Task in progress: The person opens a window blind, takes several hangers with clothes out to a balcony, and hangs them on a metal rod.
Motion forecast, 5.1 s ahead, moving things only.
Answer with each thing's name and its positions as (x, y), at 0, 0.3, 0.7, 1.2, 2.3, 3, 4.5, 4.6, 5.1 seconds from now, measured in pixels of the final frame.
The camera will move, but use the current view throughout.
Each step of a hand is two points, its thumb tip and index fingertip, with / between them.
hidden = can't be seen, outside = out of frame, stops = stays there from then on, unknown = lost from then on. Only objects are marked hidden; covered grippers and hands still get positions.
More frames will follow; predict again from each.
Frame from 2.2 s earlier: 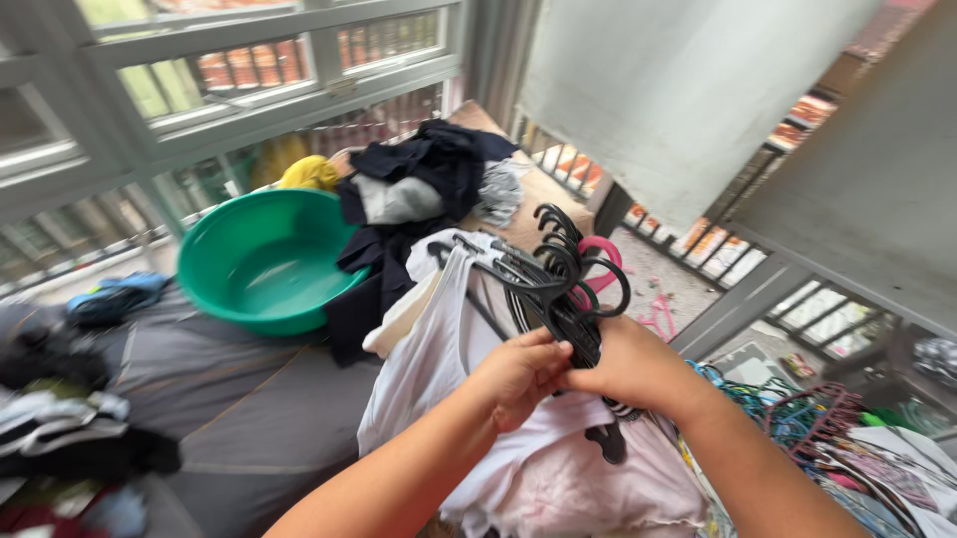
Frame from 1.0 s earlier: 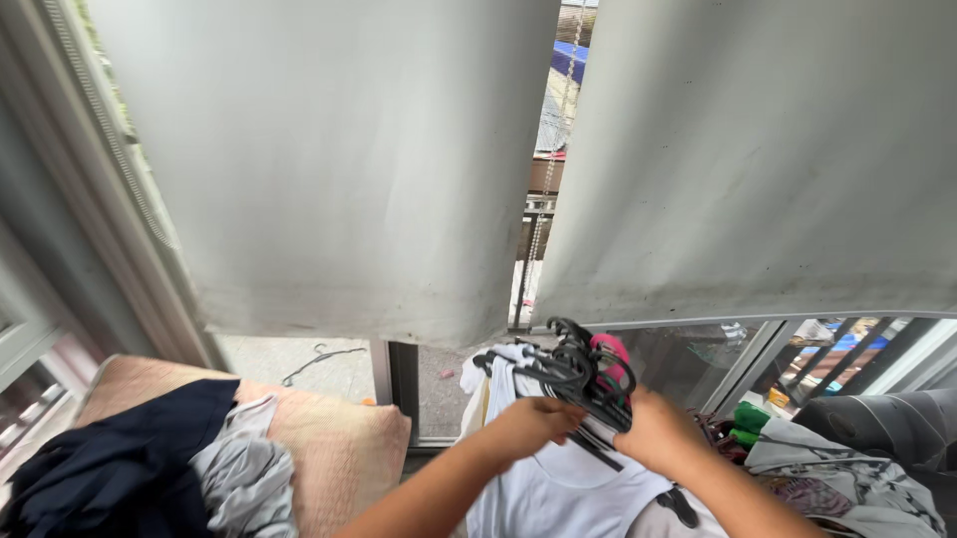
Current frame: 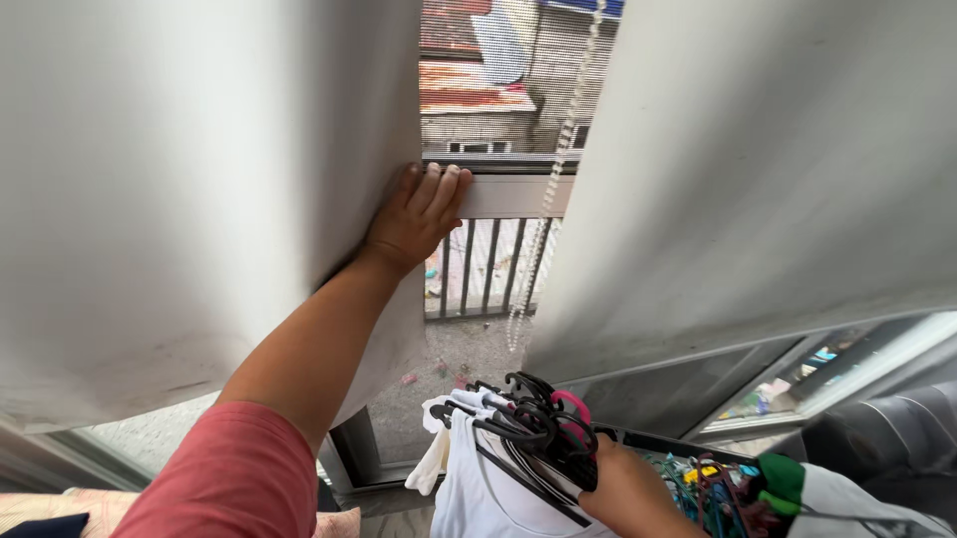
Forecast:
bunch of hangers with light clothes: (516, 456) (509, 435) (526, 432) (496, 415) (426, 349) (408, 263) (373, 185) (366, 183) (269, 188)
grey and tan roller blind: (209, 187) (176, 181) (72, 185) (180, 151) (28, 174) (77, 109) hidden hidden hidden
grey and tan roller blind: (770, 172) (770, 172) (770, 172) (770, 172) (667, 261) hidden hidden hidden hidden
white-framed sliding screen door: (493, 194) (473, 198) (369, 199) (430, 199) (236, 242) (229, 120) hidden hidden hidden
left hand: (457, 218)/(464, 170) (416, 216)/(420, 175) (295, 224)/(307, 182) (512, 207)/(503, 185) (254, 187)/(281, 163) (317, 134)/(310, 99) (388, 149)/(353, 162) (383, 148)/(347, 159) (265, 162)/(247, 170)
right hand: (588, 495)/(596, 456) (586, 456)/(583, 418) (606, 464)/(602, 410) (579, 449)/(579, 417) (449, 331)/(465, 310) (399, 231)/(407, 214) (392, 177)/(387, 165) (387, 178)/(380, 167) (286, 183)/(258, 165)

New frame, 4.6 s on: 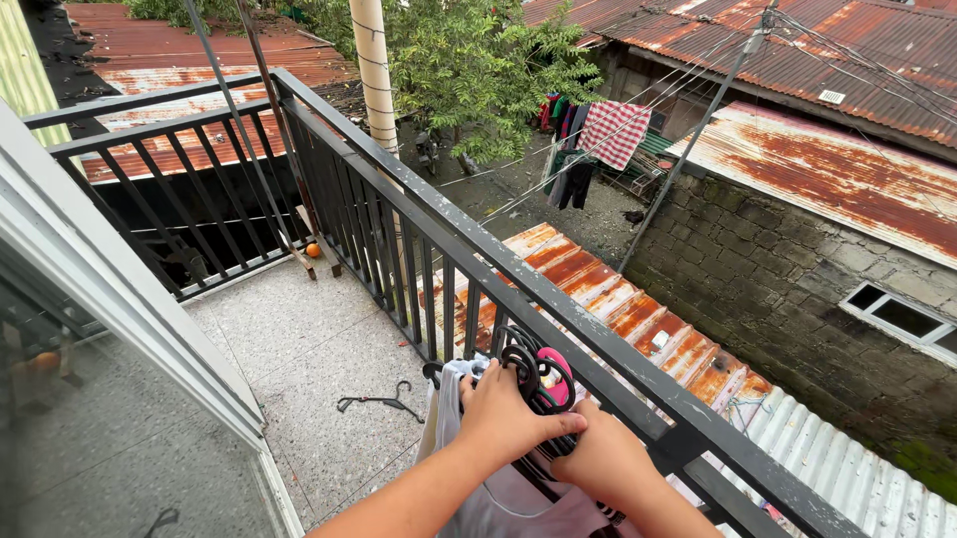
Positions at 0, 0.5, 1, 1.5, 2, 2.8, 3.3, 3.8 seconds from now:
bunch of hangers with light clothes: (508, 448) (410, 325) (330, 215) (272, 166) (223, 134) (159, 94) (122, 53) (94, 53)
left hand: (584, 426)/(526, 374) (435, 288)/(416, 280) (327, 169)/(328, 173) (270, 136)/(263, 136) (193, 92)/(200, 108) (146, 41)/(153, 64) (90, 6)/(101, 20) (62, 24)/(70, 29)
right hand: (557, 466)/(575, 424) (432, 334)/(442, 278) (344, 206)/(342, 159) (277, 146)/(273, 112) (201, 100)/(201, 100) (144, 55)/(145, 58) (91, 12)/(92, 16) (70, 26)/(67, 23)

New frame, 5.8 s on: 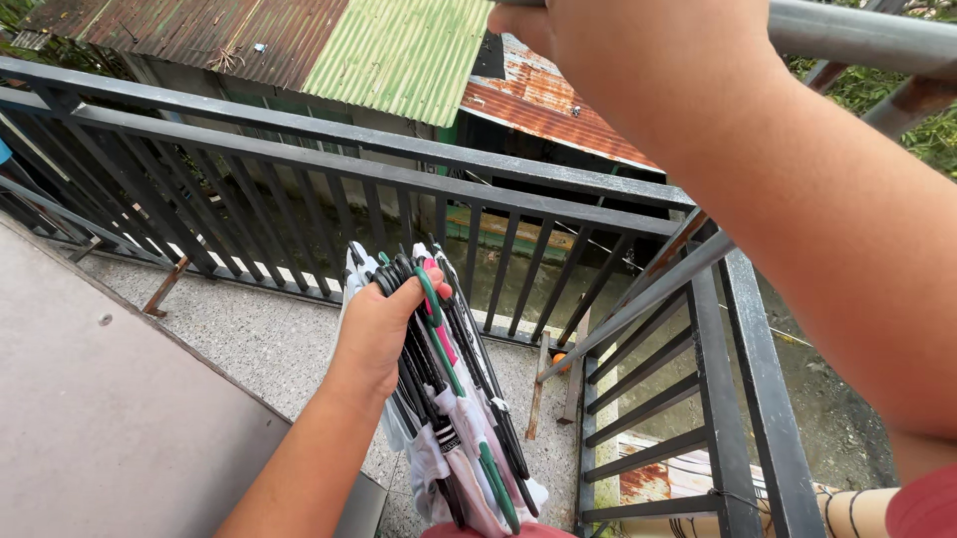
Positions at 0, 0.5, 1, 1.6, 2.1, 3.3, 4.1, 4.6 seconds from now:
bunch of hangers with light clothes: (441, 396) (425, 387) (426, 396) (427, 314) (474, 323) (545, 100) (566, 109) (561, 100)
left hand: (430, 275)/(439, 287) (419, 272)/(430, 276) (412, 276)/(422, 284) (439, 217)/(447, 223) (479, 153)/(489, 180) outside outside outside

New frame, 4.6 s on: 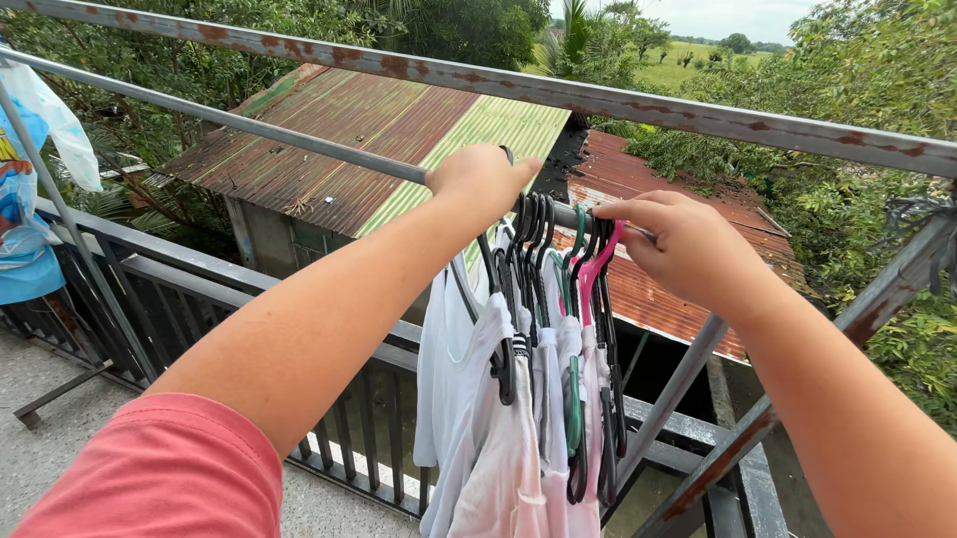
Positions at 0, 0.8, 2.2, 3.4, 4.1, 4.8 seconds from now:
bunch of hangers with light clothes: (523, 366) (520, 374) (506, 359) (351, 308) stops
grey metal clothes rack: (359, 158) (359, 158) (359, 158) (237, 118) (133, 79) (125, 85)
left hand: (539, 164)/(500, 188) (482, 168)/(460, 155) (516, 218)/(500, 183) (149, 68)/(165, 66) (101, 122)/(85, 110) (69, 57)/(90, 65)
right hand: (625, 241)/(602, 213) (638, 223)/(625, 201) (514, 242)/(505, 164) (240, 145)/(236, 99) (169, 129)/(135, 82) (120, 87)/(90, 66)

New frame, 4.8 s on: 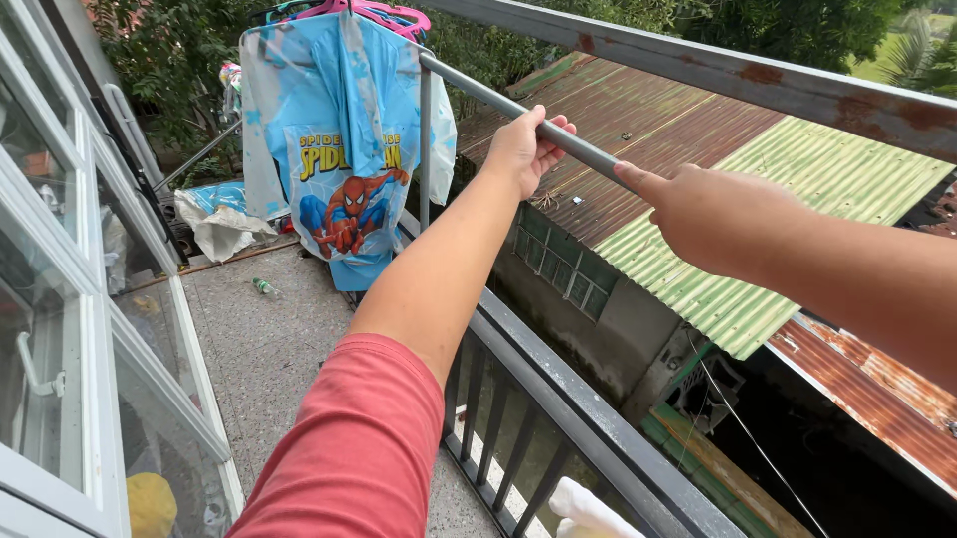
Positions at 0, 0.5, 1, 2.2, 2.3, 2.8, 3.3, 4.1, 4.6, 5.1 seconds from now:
bunch of hangers with light clothes: (598, 516) outside outside hidden hidden outside outside (372, 254) (364, 249) (386, 292)
grey metal clothes rack: (606, 164) (580, 155) (587, 140) (382, 129) stops
left hand: (539, 107)/(553, 118) (489, 96)/(502, 109) (448, 81)/(462, 95) unknown
right hand: (673, 217)/(623, 163) (627, 229)/(590, 159) (626, 221)/(603, 152) outside outside outside (710, 487)/(705, 329) (366, 179)/(374, 111) (355, 169)/(361, 137) (397, 217)/(388, 99)

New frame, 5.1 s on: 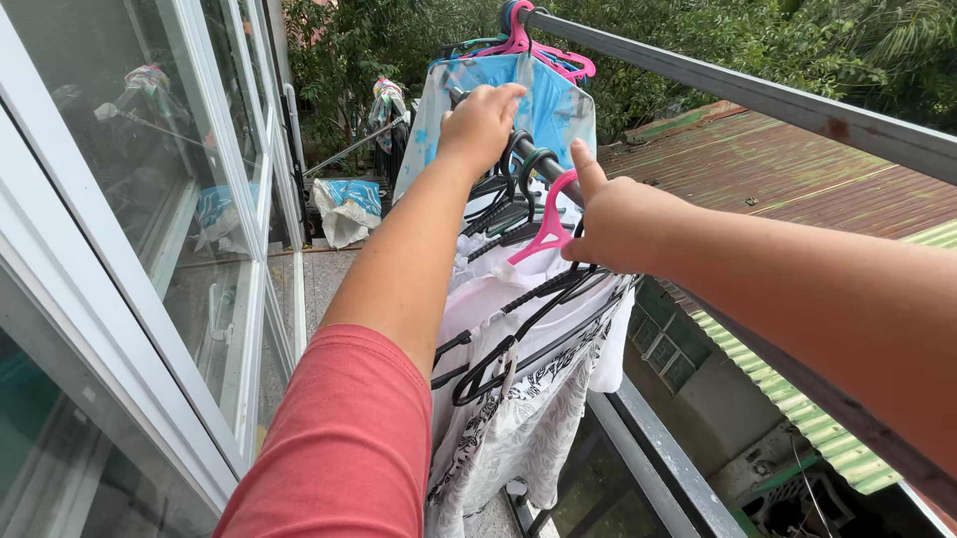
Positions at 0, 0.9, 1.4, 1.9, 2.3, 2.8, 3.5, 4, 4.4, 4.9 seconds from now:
bunch of hangers with light clothes: (523, 321) (532, 397) outside hidden hidden hidden hidden hidden hidden hidden
left hand: (513, 104)/(518, 98) (601, 205)/(601, 177) outside unknown
right hand: (567, 256)/(583, 141) (651, 349)/(608, 289) outside/(584, 529) unknown

